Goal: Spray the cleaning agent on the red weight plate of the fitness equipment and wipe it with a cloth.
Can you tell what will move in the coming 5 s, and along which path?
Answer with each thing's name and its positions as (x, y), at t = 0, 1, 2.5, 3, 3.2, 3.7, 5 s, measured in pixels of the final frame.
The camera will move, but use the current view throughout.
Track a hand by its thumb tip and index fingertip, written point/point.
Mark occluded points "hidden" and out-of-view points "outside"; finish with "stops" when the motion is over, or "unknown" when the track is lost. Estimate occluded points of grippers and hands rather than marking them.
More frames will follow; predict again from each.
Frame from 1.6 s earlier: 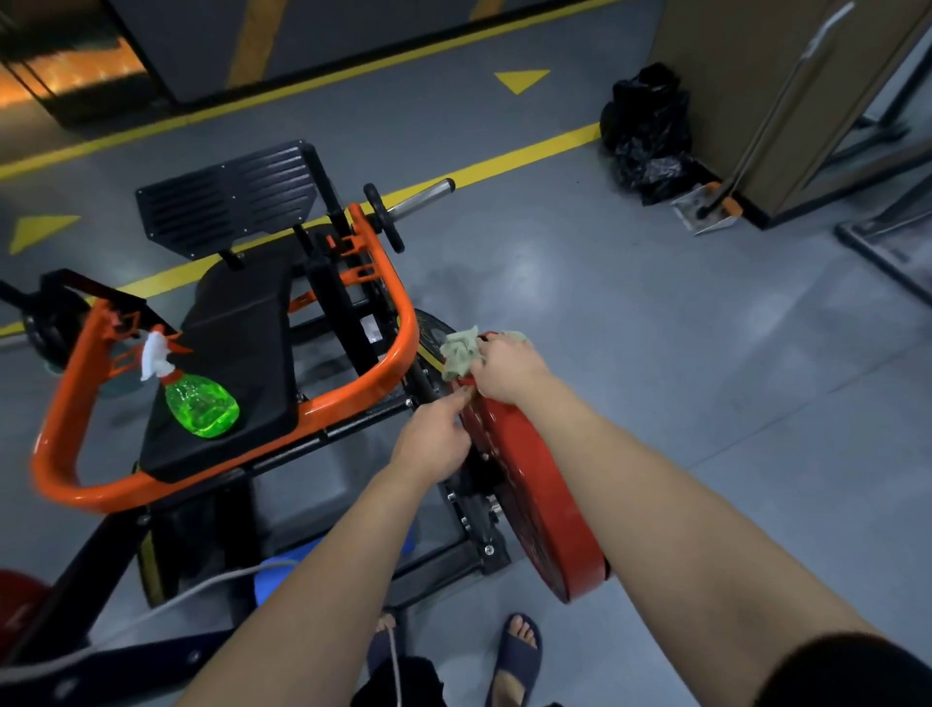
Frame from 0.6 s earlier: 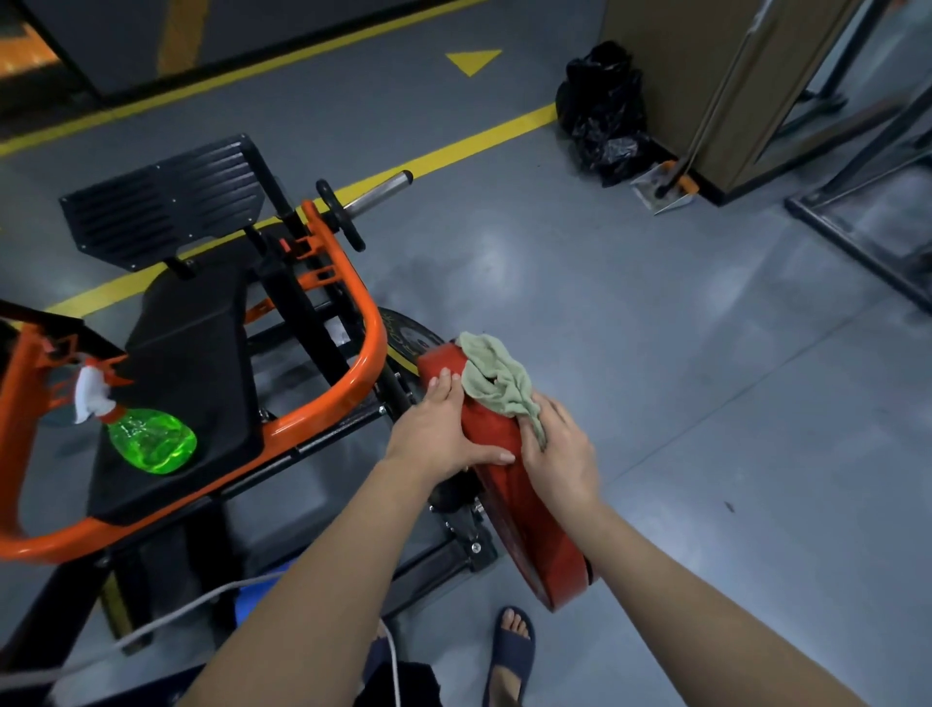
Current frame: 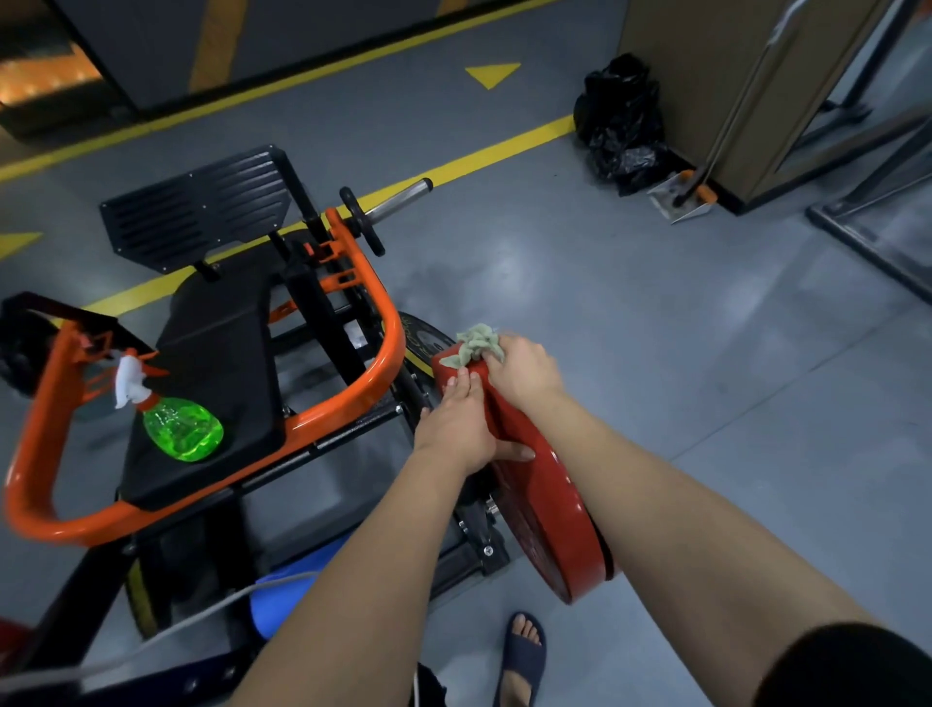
light green cloth: (476, 347) (466, 356) (451, 355) (458, 354) (469, 367) (461, 355) (466, 357)
left hand: (534, 455)/(471, 362) (451, 437)/(439, 405) (437, 418)/(446, 373) (450, 424)/(469, 382) (461, 431)/(478, 396) (464, 417)/(483, 386) (458, 408)/(460, 405)
right hand: (488, 351)/(489, 349) (472, 374)/(484, 364) (461, 357)/(468, 363) (481, 363)/(481, 370) (501, 399)/(492, 387) (488, 373)/(484, 364) (495, 386)/(489, 376)

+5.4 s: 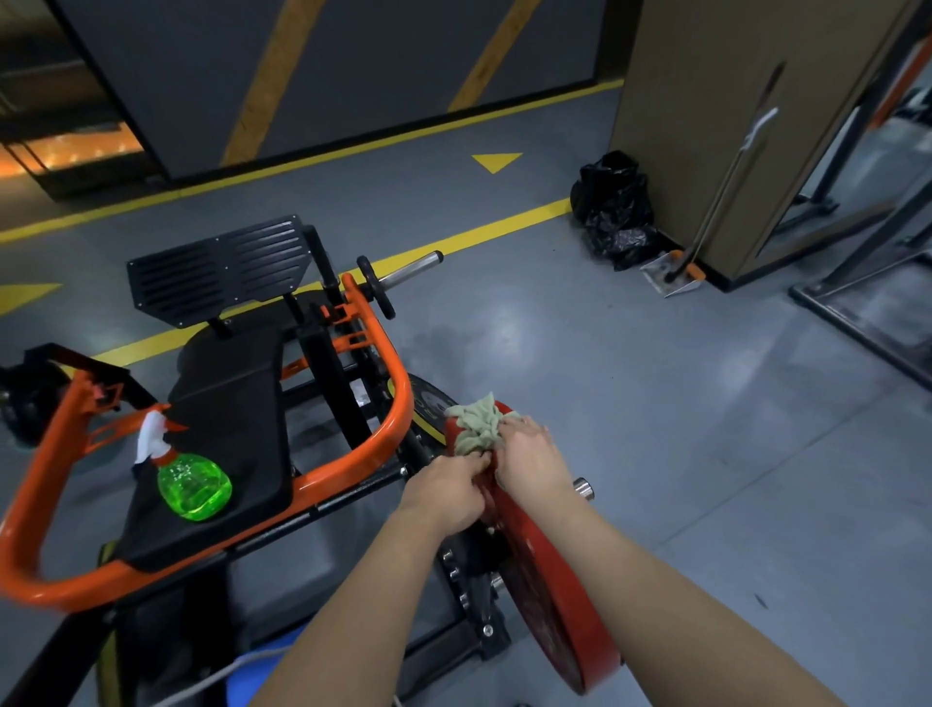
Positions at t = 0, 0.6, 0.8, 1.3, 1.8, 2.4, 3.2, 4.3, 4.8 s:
light green cloth: (476, 423) (294, 487) (269, 474) (310, 486) (563, 396) (638, 530) (525, 452) (531, 448) (608, 542)
green spray bottle: (186, 478) (186, 478) (186, 478) (205, 487) (395, 544) (448, 634) (442, 520) (432, 524) (429, 554)
red LUXIAOJUN weight plate: (536, 566) (520, 519) (520, 519) (520, 519) (520, 519) (520, 519) (516, 554) (510, 534) (511, 520)
red ELEIKO weight plate: (595, 551) (571, 482) stops
left hand: (467, 487)/(494, 460) (185, 508)/(155, 514) (170, 500)/(106, 502) (194, 427)/(200, 434) (414, 512)/(433, 507) (494, 610)/(497, 608) (483, 475)/(499, 470) (463, 484)/(471, 484) (469, 517)/(490, 470)
right hand: (504, 450)/(500, 442) (314, 464)/(314, 469) (285, 459)/(284, 476) (325, 476)/(322, 491) (610, 411)/(604, 415) (657, 534)/(646, 525) (512, 510)/(513, 461) (497, 505)/(516, 449) (590, 597)/(614, 569)

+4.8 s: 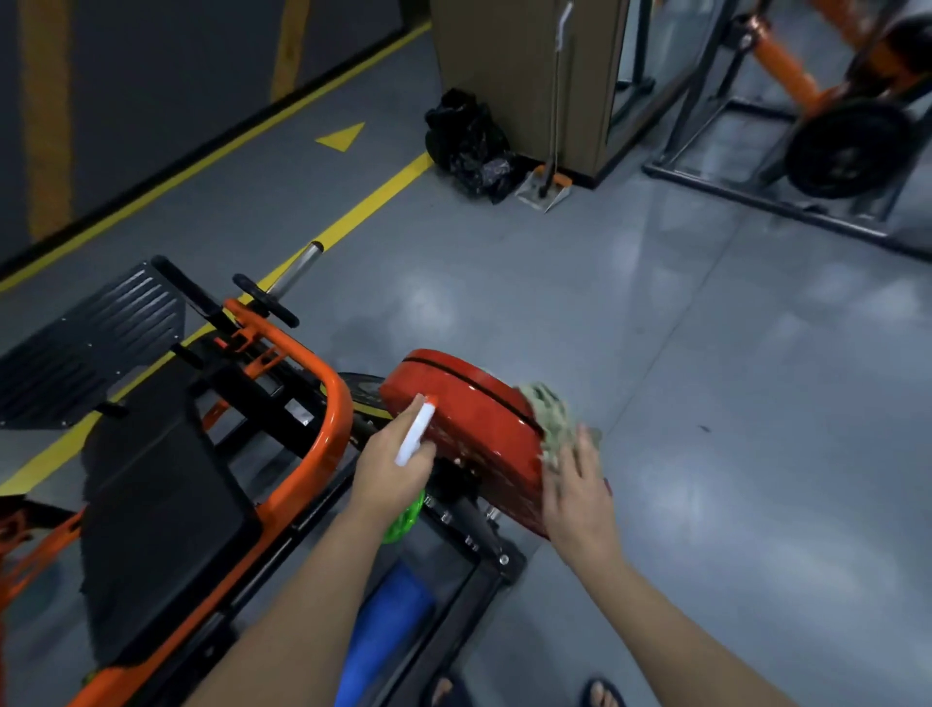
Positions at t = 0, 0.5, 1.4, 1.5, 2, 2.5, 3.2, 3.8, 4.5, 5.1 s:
light green cloth: (550, 417) (482, 394) (452, 373) (441, 367) (468, 355) (423, 371) (461, 448) (507, 497) (418, 381) (492, 470)
green spray bottle: (403, 499) (433, 505) (394, 469) (391, 483) (325, 592) (303, 593) (323, 614) (368, 661) (376, 578) (353, 617)
red LUXIAOJUN weight plate: (469, 442) (493, 450) (483, 441) (484, 442) (463, 456) (465, 454) (479, 451) (485, 436) (472, 462) (463, 452)
left hand: (421, 446)/(425, 400) (458, 450)/(468, 415) (415, 419)/(411, 424) (405, 431)/(408, 431) (383, 531)/(382, 531) (356, 536)/(363, 531) (349, 556)/(356, 548) (378, 603)/(392, 582) (380, 528)/(390, 502) (358, 560)/(370, 535)
right hand: (552, 466)/(564, 436) (500, 428)/(491, 394) (457, 394)/(461, 370) (445, 385)/(447, 364) (514, 340)/(500, 358) (390, 419)/(377, 404) (514, 514)/(492, 490) (531, 526)/(520, 513) (436, 421)/(433, 382) (501, 508)/(480, 491)

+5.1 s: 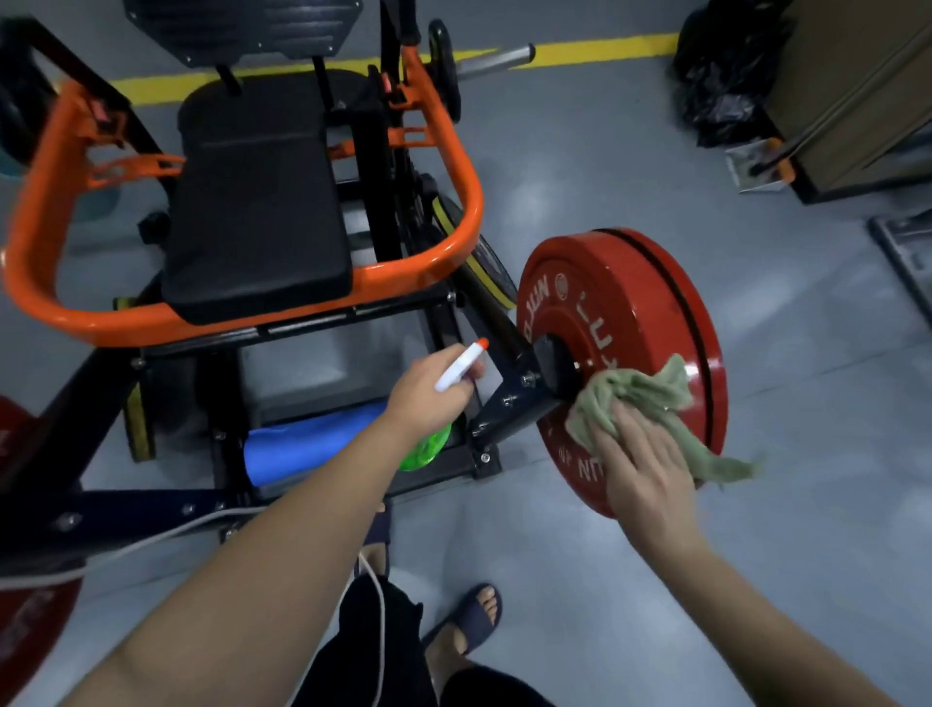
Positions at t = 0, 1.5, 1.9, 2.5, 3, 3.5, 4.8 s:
light green cloth: (641, 404) (590, 293) (625, 427) (579, 220) (584, 348) (602, 424) (612, 401)
green spray bottle: (428, 431) (443, 453) (419, 459) (407, 418) (393, 450) (417, 461) (475, 456)
red LUXIAOJUN weight plate: (604, 364) (616, 388) (602, 371) (602, 374) (601, 368) (605, 378) (614, 377)
left hand: (463, 388)/(484, 375) (480, 395)/(501, 393) (474, 409)/(485, 410) (444, 371)/(457, 371) (441, 396)/(437, 400) (469, 427)/(456, 405) (515, 395)/(514, 389)
right hand: (624, 442)/(610, 413) (596, 351)/(607, 291) (628, 471)/(632, 435) (538, 280)/(539, 233) (612, 417)/(590, 381) (639, 500)/(609, 459) (624, 463)/(619, 407)

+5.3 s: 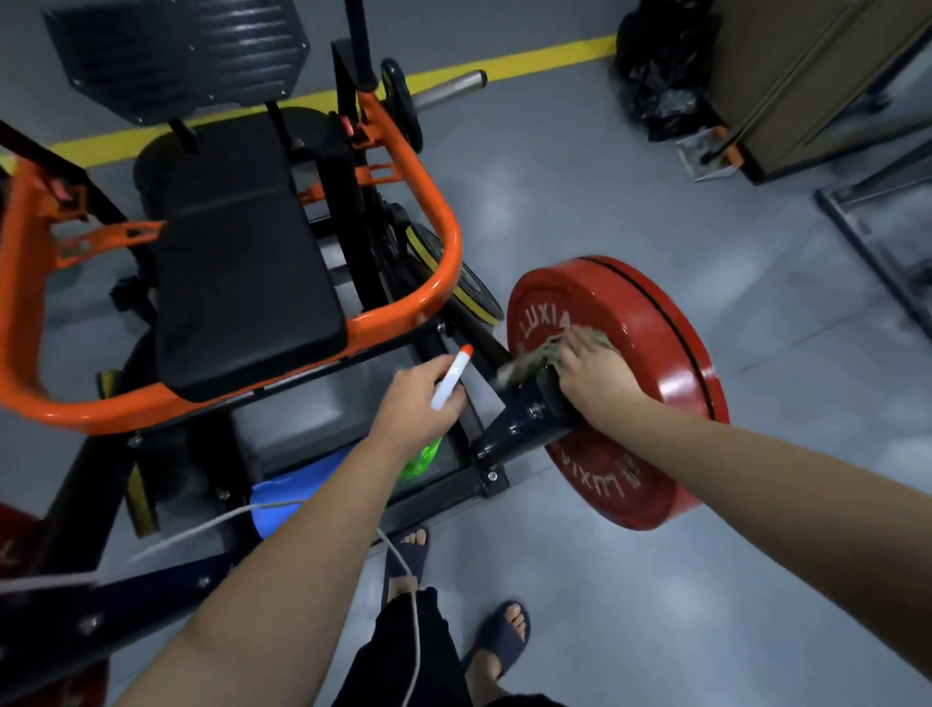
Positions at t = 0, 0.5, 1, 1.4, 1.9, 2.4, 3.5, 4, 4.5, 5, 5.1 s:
light green cloth: (553, 353) (553, 343) (834, 290) outside outside (762, 253) (718, 309) (692, 311) (688, 390) (647, 324) (657, 358)
green spray bottle: (425, 445) (437, 372) (695, 341) outside (913, 328) (802, 321) (851, 464) (784, 473) (647, 372) (638, 385) (642, 379)
red LUXIAOJUN weight plate: (604, 394) (599, 383) (713, 346) stops
red ELEIKO weight plate: (674, 321) (674, 321) (674, 321) (674, 321) (674, 321) (674, 321) (674, 321) (674, 321) (638, 370) (652, 375) (629, 385)
left hand: (455, 389)/(466, 378) (495, 314)/(479, 323) (769, 254)/(752, 276) outside outside (806, 243)/(788, 258) (785, 405)/(769, 417) (762, 432)/(737, 467) (637, 297)/(609, 287) (637, 302)/(590, 298) (645, 301)/(588, 295)
right hand: (578, 390)/(565, 357) (556, 366)/(540, 351) (832, 360)/(810, 335) outside outside/(930, 262) (778, 243)/(745, 232) (718, 298)/(699, 300) (691, 293)/(672, 296) (690, 406)/(672, 392) (684, 368)/(662, 364) (660, 369)/(636, 377)

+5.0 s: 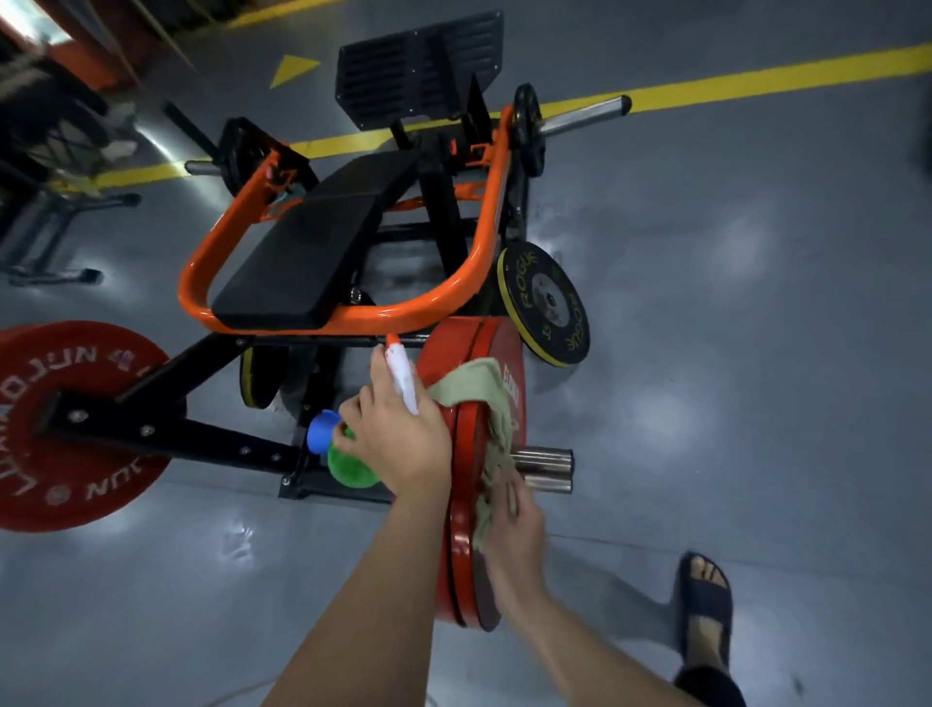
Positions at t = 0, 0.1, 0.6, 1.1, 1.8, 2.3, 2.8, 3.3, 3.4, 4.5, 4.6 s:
light green cloth: (488, 408) (522, 454) (516, 456) (517, 451) (513, 357) (519, 416) (516, 389) (514, 395) (513, 480) (517, 374) (526, 363)
green spray bottle: (361, 449) (363, 445) (365, 440) (367, 423) (368, 397) (364, 418) (358, 435) (361, 437) (363, 436) (357, 434) (359, 445)
left hand: (407, 372)/(378, 351) (403, 373)/(377, 348) (409, 383)/(378, 357) (416, 367)/(393, 347) (414, 343)/(393, 331) (415, 368)/(393, 354) (409, 392)/(381, 367) (409, 389)/(381, 365) (407, 392)/(381, 367) (405, 396)/(381, 375) (402, 401)/(376, 378)
right hand: (497, 473)/(488, 458) (503, 466)/(492, 463) (502, 446)/(487, 455) (494, 441)/(491, 442) (475, 348)/(492, 359) (499, 454)/(482, 467) (502, 451)/(484, 466) (503, 421)/(489, 441) (501, 485)/(489, 505) (476, 347)/(490, 364) (481, 322)/(490, 345)

